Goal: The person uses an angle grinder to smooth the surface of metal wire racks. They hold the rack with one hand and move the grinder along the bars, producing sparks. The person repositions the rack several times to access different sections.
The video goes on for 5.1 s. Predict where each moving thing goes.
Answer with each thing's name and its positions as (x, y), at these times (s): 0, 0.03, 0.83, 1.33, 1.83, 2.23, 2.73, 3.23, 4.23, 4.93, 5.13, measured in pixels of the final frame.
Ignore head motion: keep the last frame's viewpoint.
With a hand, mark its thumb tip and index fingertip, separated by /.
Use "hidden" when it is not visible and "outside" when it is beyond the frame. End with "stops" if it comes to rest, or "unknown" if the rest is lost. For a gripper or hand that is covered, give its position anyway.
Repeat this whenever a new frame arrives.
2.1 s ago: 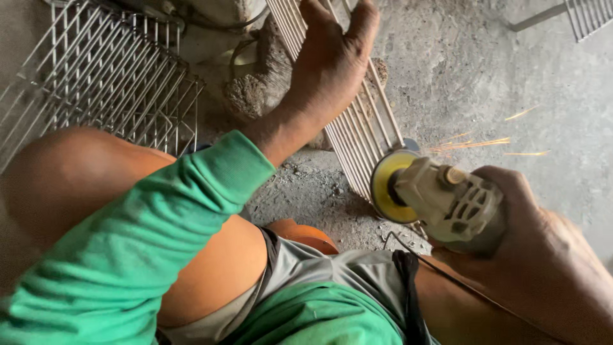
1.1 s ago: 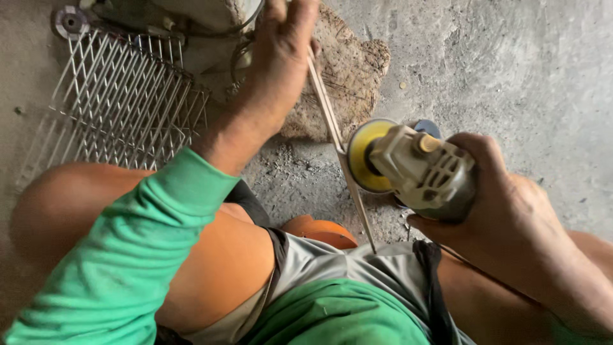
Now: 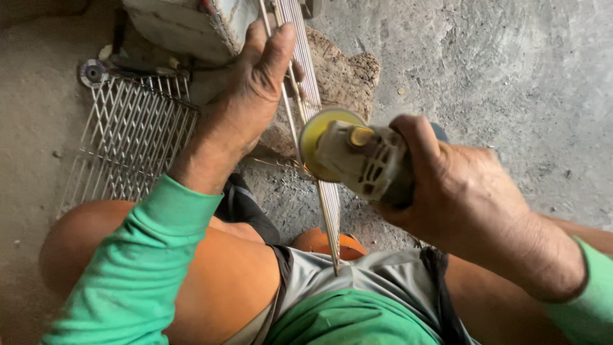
angle grinder with yellow disc: (369, 163) (371, 166) (372, 192) (367, 204) (365, 200) (359, 212) (376, 187) (376, 111) (396, 149) (400, 126) (399, 172)
steel wire rack with handle: (308, 101) (308, 103) (326, 111) (330, 115) (335, 114) (328, 109) (323, 111) (319, 120) (322, 133) (318, 123) (310, 128)
left hand: (284, 44)/(294, 6) (281, 44)/(295, 10) (278, 56)/(280, 77) (279, 53)/(301, 48) (285, 55)/(307, 42) (279, 54)/(302, 45) (280, 57)/(287, 31) (315, 47)/outside (347, 52)/(340, 43) (339, 49)/(336, 40) (315, 45)/(327, 38)
right hand: (382, 198)/(401, 137) (384, 203)/(402, 139) (367, 234)/(381, 172) (363, 245)/(373, 193) (357, 240)/(364, 184) (360, 253)/(376, 182) (369, 222)/(397, 157) (384, 168)/(411, 86) (401, 192)/(413, 110) (407, 168)/(412, 96) (387, 214)/(404, 142)

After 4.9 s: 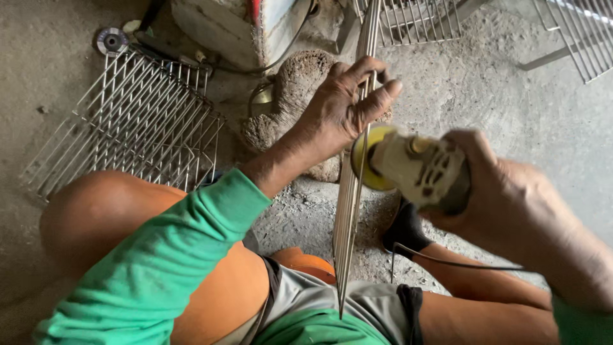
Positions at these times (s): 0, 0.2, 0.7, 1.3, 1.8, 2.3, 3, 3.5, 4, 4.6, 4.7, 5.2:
angle grinder with yellow disc: (427, 172) (420, 213) (415, 210) (426, 186) (474, 172) (427, 183) (441, 159) (424, 124) (402, 106) (426, 149) stops
steel wire rack with handle: (356, 153) (351, 156) (360, 150) (369, 150) (369, 158) (364, 183) (363, 165) (365, 167) (365, 168) (360, 173) (361, 172) (363, 169)
left hand: (397, 96)/(387, 86) (381, 89)/(383, 84) (377, 91)/(377, 89) (378, 86)/(366, 65) (342, 207)/(335, 172) (350, 225)/(353, 215) (357, 227)/(356, 207) (361, 225)/(363, 208) (364, 217)/(357, 211) (345, 210)/(340, 205) stops
right hand: (426, 211)/(444, 149) (402, 249)/(427, 186) (401, 250)/(413, 185) (408, 221)/(431, 170) (438, 208)/(483, 158) (407, 222)/(457, 163) (424, 191)/(474, 143) (433, 144)/(465, 101) (429, 121)/(436, 71) (412, 185)/(444, 132) (409, 193)/(432, 140) (411, 181)/(424, 135)

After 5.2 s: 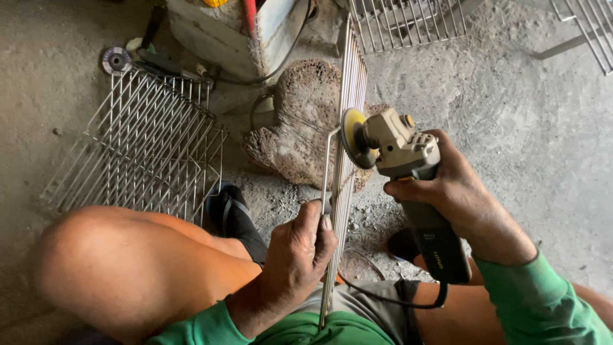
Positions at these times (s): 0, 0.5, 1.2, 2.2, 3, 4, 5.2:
angle grinder with yellow disc: (408, 157) (408, 128) (404, 124) (429, 121) (415, 105) (396, 143) (373, 163)
steel wire rack with handle: (343, 177) (342, 175) (345, 169) (325, 148) (331, 146) (335, 155) (347, 144)
left hand: (328, 220)/(323, 214) (323, 199)/(318, 195) (317, 195)/(314, 172) (325, 200)/(326, 175) (329, 181)/(333, 160) (319, 150)/(320, 150) (310, 115)/(304, 111)
right hand: (392, 187)/(406, 138) (394, 166)/(412, 123) (383, 150)/(439, 100) (402, 154)/(467, 92) (411, 129)/(456, 84) (375, 178)/(411, 128) (354, 199)/(394, 147)

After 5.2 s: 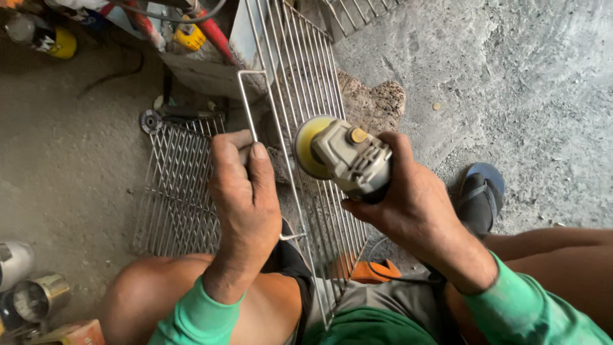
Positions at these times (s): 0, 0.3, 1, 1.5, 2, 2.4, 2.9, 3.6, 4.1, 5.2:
angle grinder with yellow disc: (358, 161) (345, 157) (349, 180) (348, 179) (343, 177) (346, 158) (352, 172) (358, 173) (360, 190) (357, 188)
steel wire rack with handle: (311, 158) (300, 158) (301, 153) (301, 156) (301, 158) (302, 166) (306, 153) (311, 160) (311, 153) (309, 149)
right hand: (347, 205)/(378, 136) (340, 194)/(372, 130) (345, 224)/(373, 151) (343, 224)/(373, 154) (342, 224)/(371, 149) (342, 206)/(376, 142) (339, 214)/(364, 155) (348, 218)/(375, 159) (351, 236)/(370, 171) (348, 234)/(378, 171)

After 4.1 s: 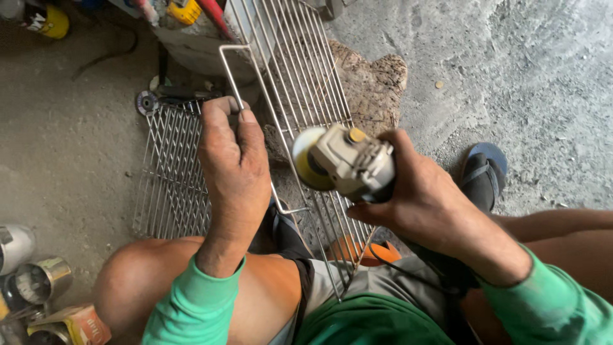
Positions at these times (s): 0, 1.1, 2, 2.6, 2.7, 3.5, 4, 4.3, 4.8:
angle grinder with yellow disc: (358, 165) (355, 163) (355, 137) (338, 133) (334, 125) (328, 125) (342, 146) (339, 126) (372, 150)
steel wire rack with handle: (306, 127) (304, 122) (296, 125) (291, 123) (291, 121) (285, 127) (288, 126) (292, 128) (314, 129)
right hand: (350, 211)/(369, 145) (347, 210)/(377, 145) (349, 187)/(382, 125) (344, 162)/(373, 117) (344, 152)/(369, 116) (346, 144)/(363, 112) (350, 181)/(377, 126) (348, 166)/(375, 108) (359, 190)/(379, 146)

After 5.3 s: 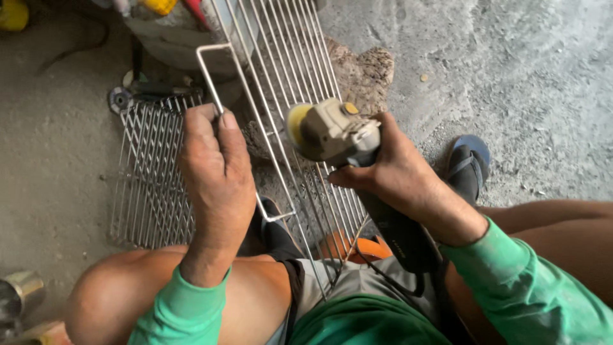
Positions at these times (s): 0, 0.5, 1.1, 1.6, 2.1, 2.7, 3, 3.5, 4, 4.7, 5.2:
angle grinder with yellow disc: (349, 137) (316, 109) (324, 133) (328, 143) (333, 129) (323, 119) (313, 111) (340, 148) (340, 150) (336, 119) (356, 147)
left hand: (229, 115)/(229, 115) (229, 112)/(229, 114) (223, 106)/(224, 114) (225, 111)/(224, 118) (219, 106)/(229, 116) (222, 110)/(229, 119) (225, 110)/(232, 117) (227, 111)/(233, 116) (232, 111)/(234, 114) (243, 113)/(245, 119) (217, 124)/(222, 117)
right hand: (337, 178)/(360, 130) (324, 145)/(345, 84) (346, 160)/(366, 115) (341, 181)/(366, 128) (342, 165)/(365, 114) (335, 149)/(358, 107) (331, 137)/(349, 98) (345, 188)/(368, 125) (346, 181)/(371, 132) (346, 146)/(370, 104) (344, 186)/(367, 142)

